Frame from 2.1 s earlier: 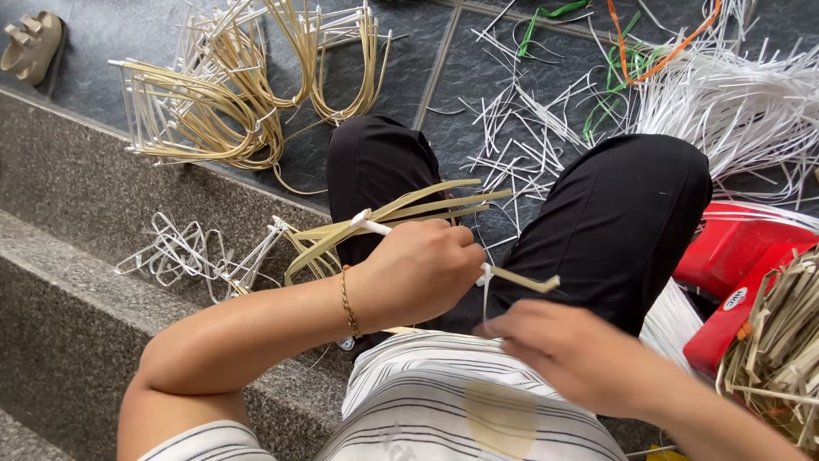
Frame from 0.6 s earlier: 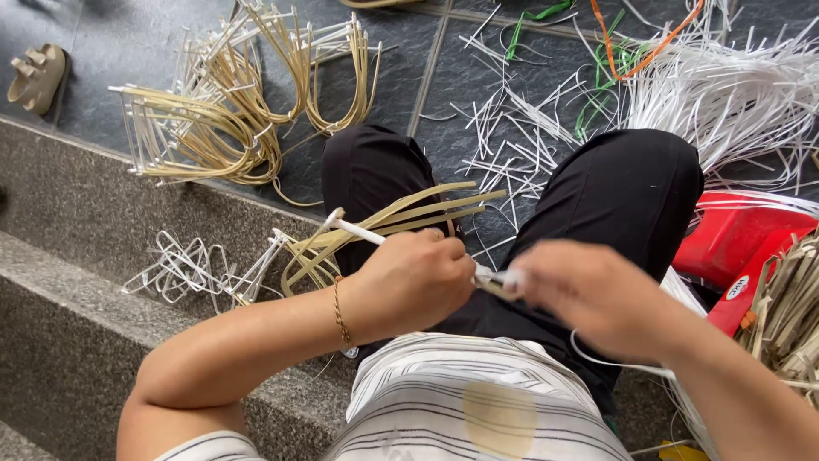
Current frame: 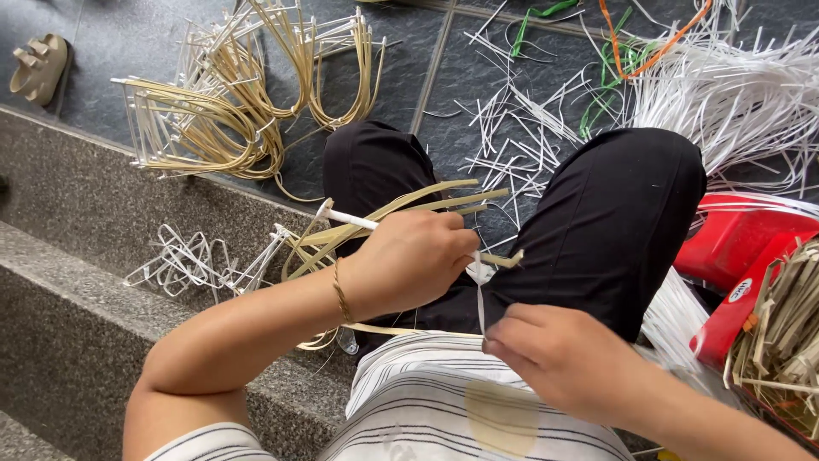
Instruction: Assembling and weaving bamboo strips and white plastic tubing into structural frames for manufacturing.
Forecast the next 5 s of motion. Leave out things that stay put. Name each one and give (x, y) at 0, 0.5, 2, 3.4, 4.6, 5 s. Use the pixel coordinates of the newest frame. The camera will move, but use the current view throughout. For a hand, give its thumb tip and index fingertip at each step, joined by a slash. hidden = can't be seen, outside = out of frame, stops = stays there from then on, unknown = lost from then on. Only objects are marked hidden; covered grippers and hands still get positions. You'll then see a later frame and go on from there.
bamboo loop frame with white-wrapped crossbar: (362, 223) (379, 252) (366, 233) (319, 333) (330, 202) (330, 290)
white plastic wrapping strip: (481, 307) (580, 353) (513, 285) hidden (499, 134) (404, 249)
left hand: (467, 271)/(458, 265) (481, 344)/(463, 325) (478, 294)/(463, 290) (311, 86)/(311, 76) (464, 241)/(458, 224) (410, 257)/(420, 259)
right hand: (495, 348)/(497, 338) (499, 314)/(495, 343) (519, 290)/(515, 293) (474, 308)/(462, 292) (468, 252)/(461, 247) (432, 286)/(429, 279)

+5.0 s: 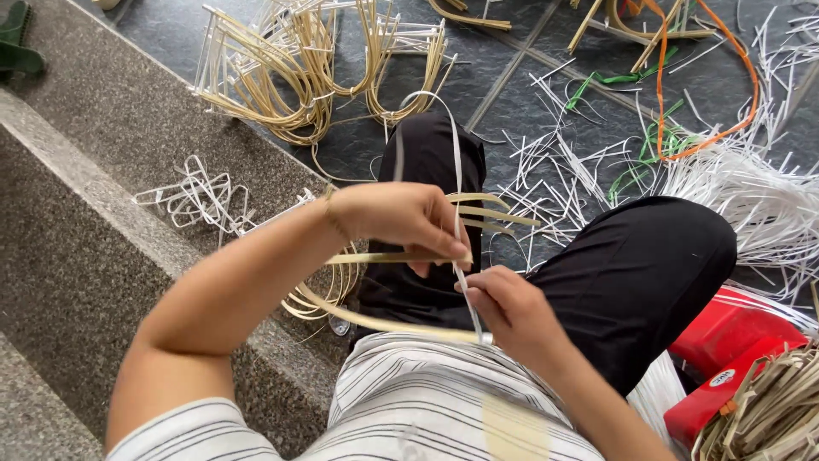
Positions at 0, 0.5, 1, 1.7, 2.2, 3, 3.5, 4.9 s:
bamboo loop frame with white-wrapped crossbar: (377, 259) (406, 236) (397, 234) (420, 230) (422, 230) (424, 232) (420, 227) (418, 235)
white plastic wrapping strip: (458, 243) (503, 291) (537, 332) (510, 296) (533, 284) (572, 226) (520, 314) (537, 265)
left hand: (469, 252)/(472, 258) (522, 284)/(512, 273) (498, 269)/(501, 260) (512, 281)/(522, 274) (519, 279)/(515, 264) (511, 278)/(513, 274) (519, 278)/(509, 266) (522, 277)/(514, 267)
right hand: (472, 287)/(467, 280) (527, 227)/(525, 221) (491, 328)/(477, 304) (557, 243)/(541, 252) (546, 300)/(535, 278) (543, 267)/(540, 267) (535, 285)/(515, 291) (535, 274)/(550, 232)

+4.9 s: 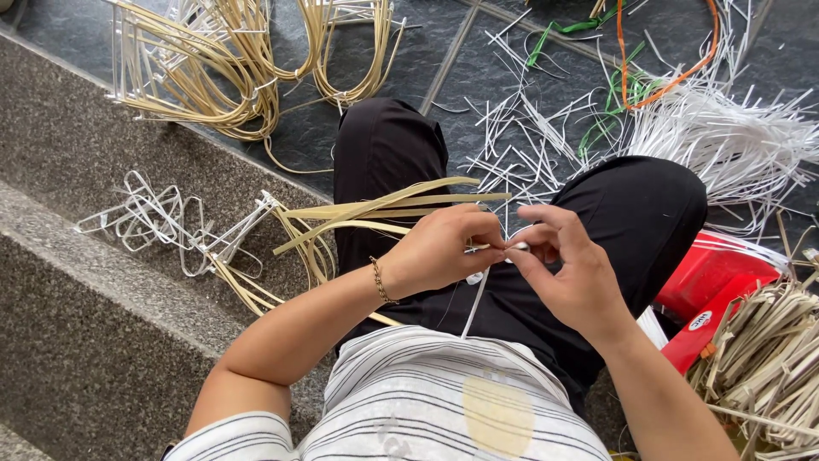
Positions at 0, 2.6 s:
bamboo loop frame with white-wrapped crossbar: (390, 229) (554, 55)
left hand: (503, 261)/(493, 251) (506, 160)/(511, 144)
right hand: (515, 256)/(527, 210) (631, 385)/(629, 350)

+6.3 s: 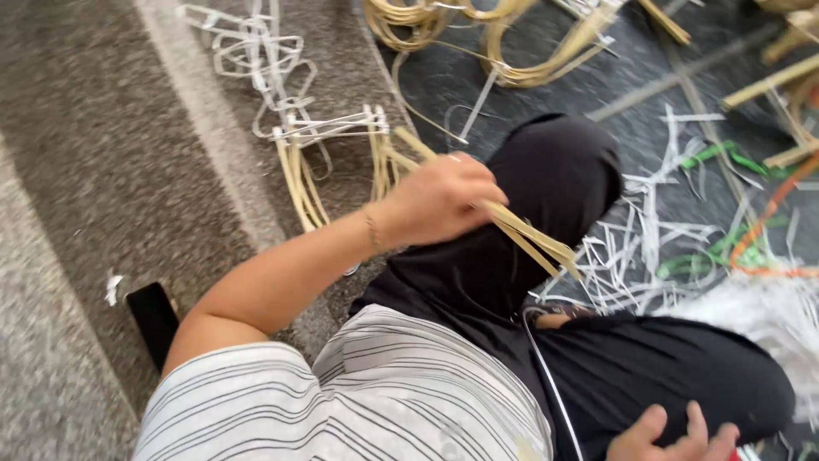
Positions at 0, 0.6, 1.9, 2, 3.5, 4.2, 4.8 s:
long flat bamboo strip: (499, 215) (641, 69) (610, 294) (611, 291) (495, 225) (488, 221) (398, 208)
short bamboo piece with bent ends: hidden hidden hidden outside (680, 325) (612, 336) (701, 401)
left hand: (491, 219)/(496, 204) (614, 128)/(634, 115) (617, 308)/(648, 299) (622, 305)/(648, 296) (621, 332)/(598, 313) (612, 339)/(634, 320) (450, 20)/(466, 49)
right hand: (661, 415)/(687, 418) (670, 390)/(725, 387) outside outside (755, 335)/(729, 329) (593, 350)/(595, 327) (725, 401)/(687, 361)

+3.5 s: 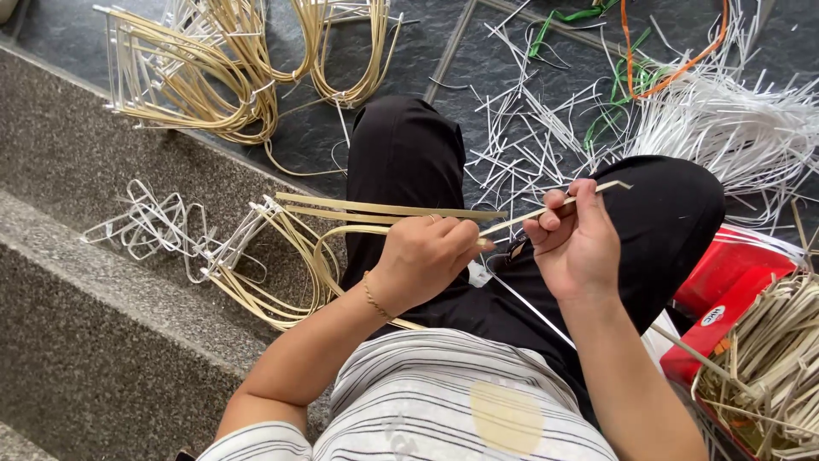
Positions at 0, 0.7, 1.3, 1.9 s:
long flat bamboo strip: (346, 232) (339, 233) (268, 268) (275, 260)
short bamboo piece with bent ends: (544, 211) (491, 257) (576, 266) (495, 263)
left hand: (488, 252)/(460, 249) (479, 263)/(484, 237) (162, 113)/(202, 122) (176, 82)/(196, 120)
right hand: (597, 182)/(575, 191) (482, 279)/(476, 259) (584, 254)/(553, 239) (491, 256)/(471, 253)

